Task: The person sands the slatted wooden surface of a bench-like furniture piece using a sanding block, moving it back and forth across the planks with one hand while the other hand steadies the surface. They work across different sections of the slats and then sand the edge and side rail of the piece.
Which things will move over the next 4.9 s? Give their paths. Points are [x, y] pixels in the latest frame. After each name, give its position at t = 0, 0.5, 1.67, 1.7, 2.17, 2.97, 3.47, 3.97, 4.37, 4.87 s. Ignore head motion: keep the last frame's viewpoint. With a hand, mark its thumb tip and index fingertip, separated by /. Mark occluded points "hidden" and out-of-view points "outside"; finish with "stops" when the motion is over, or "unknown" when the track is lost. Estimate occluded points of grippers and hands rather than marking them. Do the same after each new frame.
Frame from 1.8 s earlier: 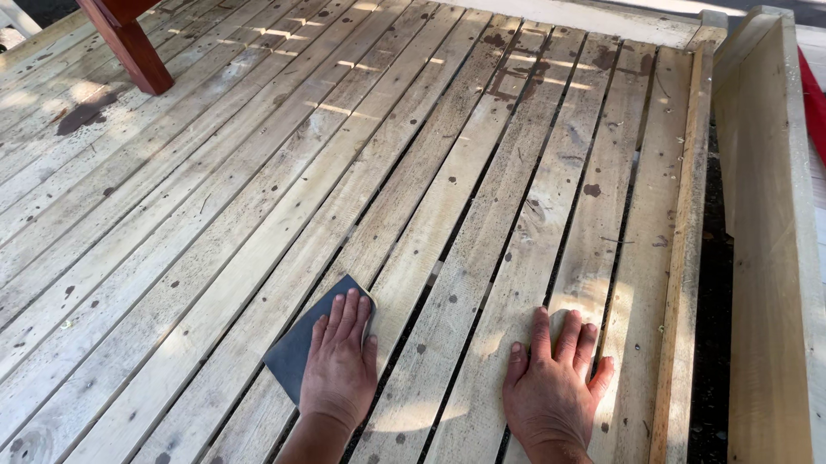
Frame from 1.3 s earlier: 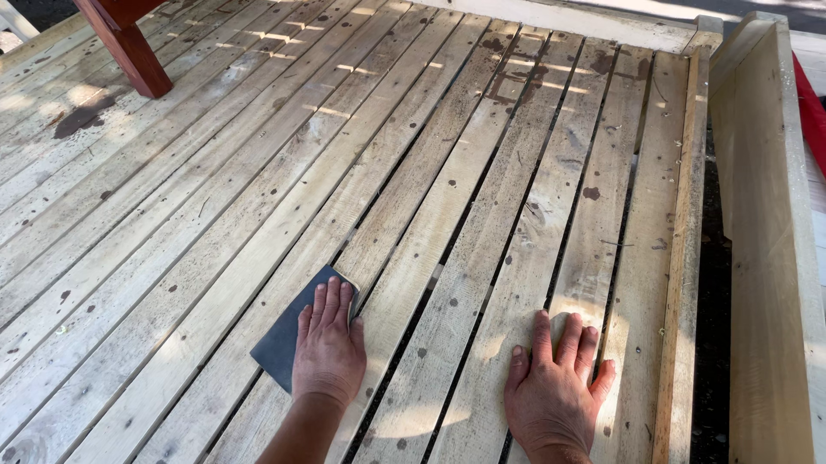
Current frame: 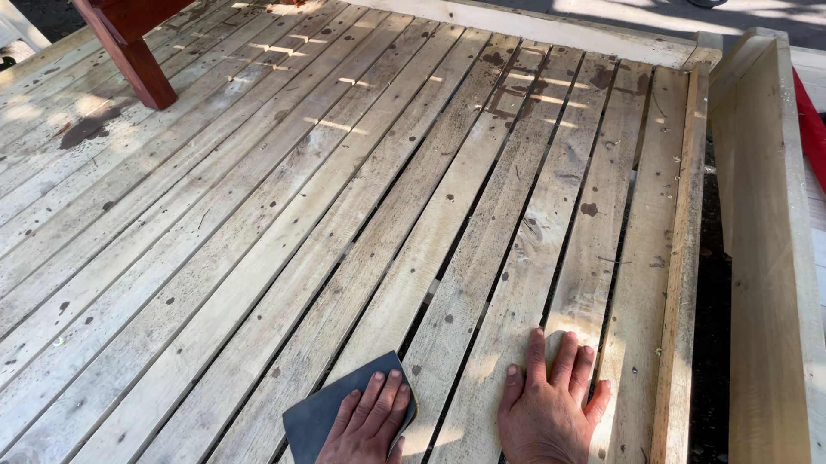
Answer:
dark gray sanding block: [348, 410] [348, 409] [420, 366] [421, 350] [427, 358] [382, 337] [341, 365] [326, 359] [332, 357] [350, 328]
left hand: [406, 427]/[405, 377] [407, 419]/[409, 372] [466, 392]/[471, 344] [467, 372]/[472, 328] [473, 378]/[473, 332] [426, 368]/[420, 324] [396, 372]/[388, 330] [375, 370]/[374, 328] [382, 371]/[383, 323] [398, 341]/[399, 301]
right hand: [515, 369]/[542, 331] [518, 369]/[545, 332] [516, 372]/[545, 337] [516, 371]/[546, 336] [516, 369]/[545, 332] [515, 367]/[541, 328] [515, 366]/[541, 328] [450, 366]/[475, 315] [420, 322]/[462, 287] [421, 322]/[459, 284]

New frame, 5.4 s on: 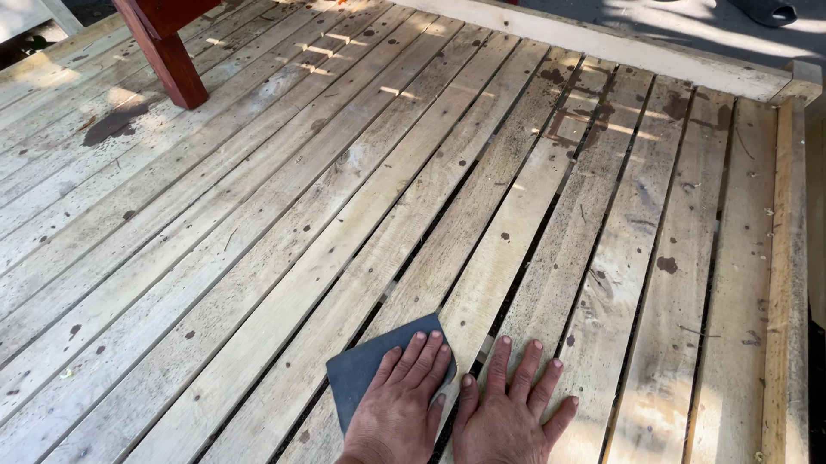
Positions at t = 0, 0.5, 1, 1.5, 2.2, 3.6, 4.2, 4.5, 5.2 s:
dark gray sanding block: [390, 370] [393, 375] [378, 369] [359, 377] [329, 334] [361, 334] [388, 308] [395, 361] [394, 315]
left hand: [441, 383]/[439, 337] [444, 384]/[444, 338] [430, 376]/[427, 328] [413, 382]/[408, 332] [380, 344]/[378, 300] [421, 362]/[393, 293] [429, 337]/[427, 289] [442, 373]/[435, 316] [434, 340]/[427, 292]

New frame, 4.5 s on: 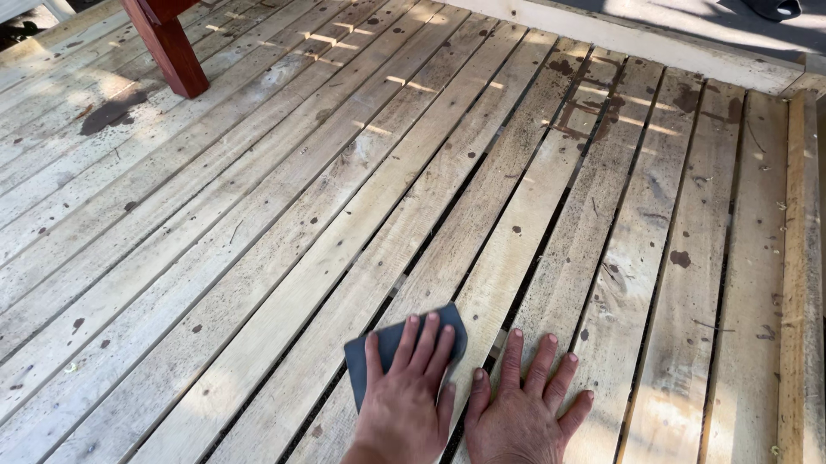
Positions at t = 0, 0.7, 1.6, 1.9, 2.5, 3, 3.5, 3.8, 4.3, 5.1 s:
dark gray sanding block: [404, 354] [402, 308] [348, 374] [329, 363] [312, 436] [292, 422] [297, 436] [287, 358] [279, 355] [322, 452]
left hand: [451, 367]/[444, 310] [442, 334]/[435, 286] [396, 381]/[381, 322] [381, 364]/[358, 312] [371, 433]/[348, 378] [349, 417]/[327, 361] [351, 432]/[332, 371] [338, 376]/[326, 324] [332, 368]/[312, 321] [384, 453]/[362, 395]
right hand: [481, 365]/[522, 329] [480, 362]/[522, 323] [486, 365]/[520, 329] [488, 364]/[521, 328] [491, 362]/[524, 323] stops

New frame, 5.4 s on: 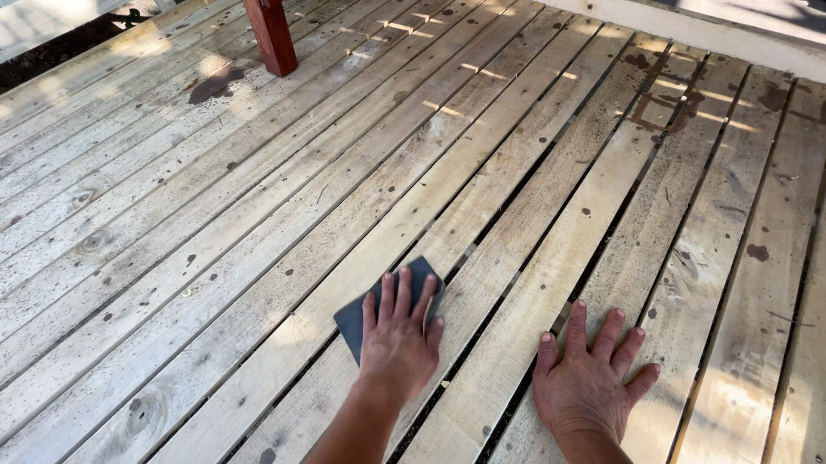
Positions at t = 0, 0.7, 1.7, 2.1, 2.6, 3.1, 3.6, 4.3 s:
dark gray sanding block: [388, 309] [390, 401] outside [293, 454] [279, 434] outside outside outside
left hand: [443, 326]/[431, 277] [446, 411]/[445, 355] outside/[365, 418] [356, 450]/[337, 404] [340, 434]/[321, 386] [341, 461]/[317, 413] outside/[316, 412] outside/[317, 414]
right hand: [549, 336]/[584, 305] [548, 338]/[582, 307] [539, 347]/[574, 305] [544, 423]/[574, 372] outside/[576, 423] outside/[481, 460] outside/[482, 449] outside/[481, 446]

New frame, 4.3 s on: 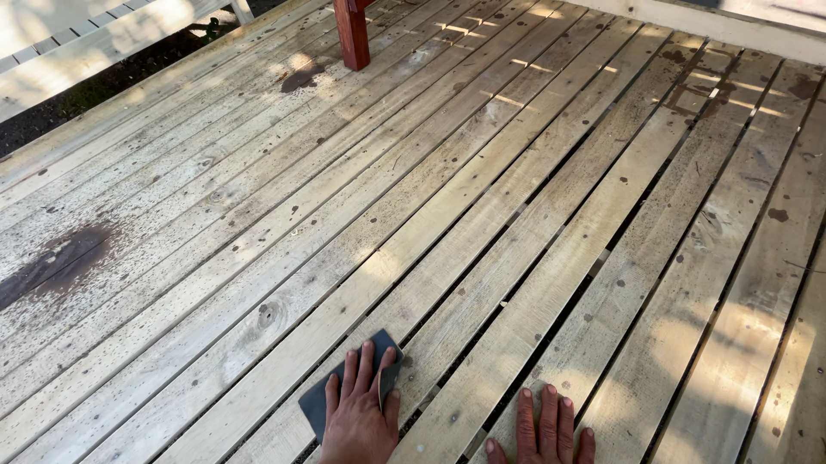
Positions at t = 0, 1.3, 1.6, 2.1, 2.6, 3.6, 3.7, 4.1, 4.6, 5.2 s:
dark gray sanding block: [351, 387] [333, 390] [335, 420] [333, 427] [322, 421] [357, 436] [366, 395] [365, 407] [374, 390] [364, 395]
left hand: [397, 389]/[386, 346] [382, 388]/[370, 339] [387, 398]/[374, 350] [385, 406]/[373, 357] [374, 401]/[363, 354] [410, 434]/[400, 378] [416, 400]/[407, 347] [416, 401]/[410, 353] [427, 394]/[405, 349] [415, 395]/[400, 351]

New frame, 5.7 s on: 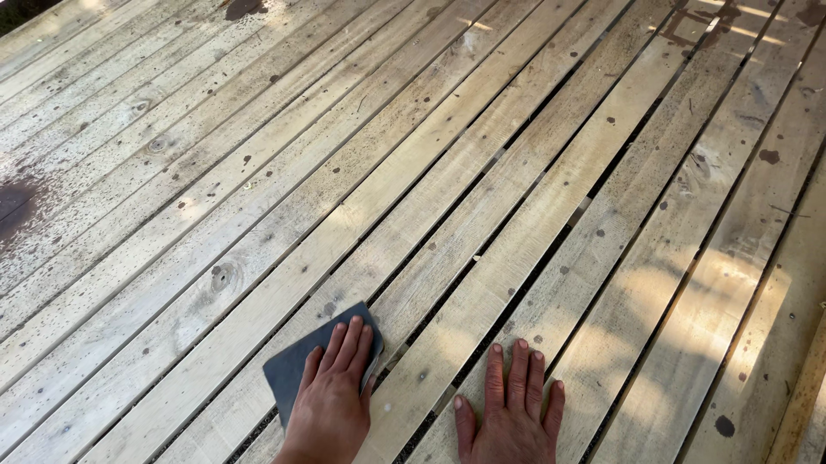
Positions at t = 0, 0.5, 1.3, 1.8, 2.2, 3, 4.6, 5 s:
dark gray sanding block: [323, 362] [313, 369] [339, 332] [336, 339] [340, 320] [407, 413] [604, 430] outside
left hand: [376, 369]/[368, 320] [358, 388]/[370, 332] [384, 354]/[382, 304] [386, 349]/[379, 300] [385, 332]/[376, 287] [456, 417]/[461, 371] outside/[695, 428] outside/[685, 457]
right hand: [460, 394]/[503, 348] [463, 393]/[504, 348] [465, 390]/[506, 345] [463, 394]/[504, 348] [460, 396]/[503, 350] [481, 395]/[505, 353] [743, 391]/[716, 358] [785, 387]/[726, 350]

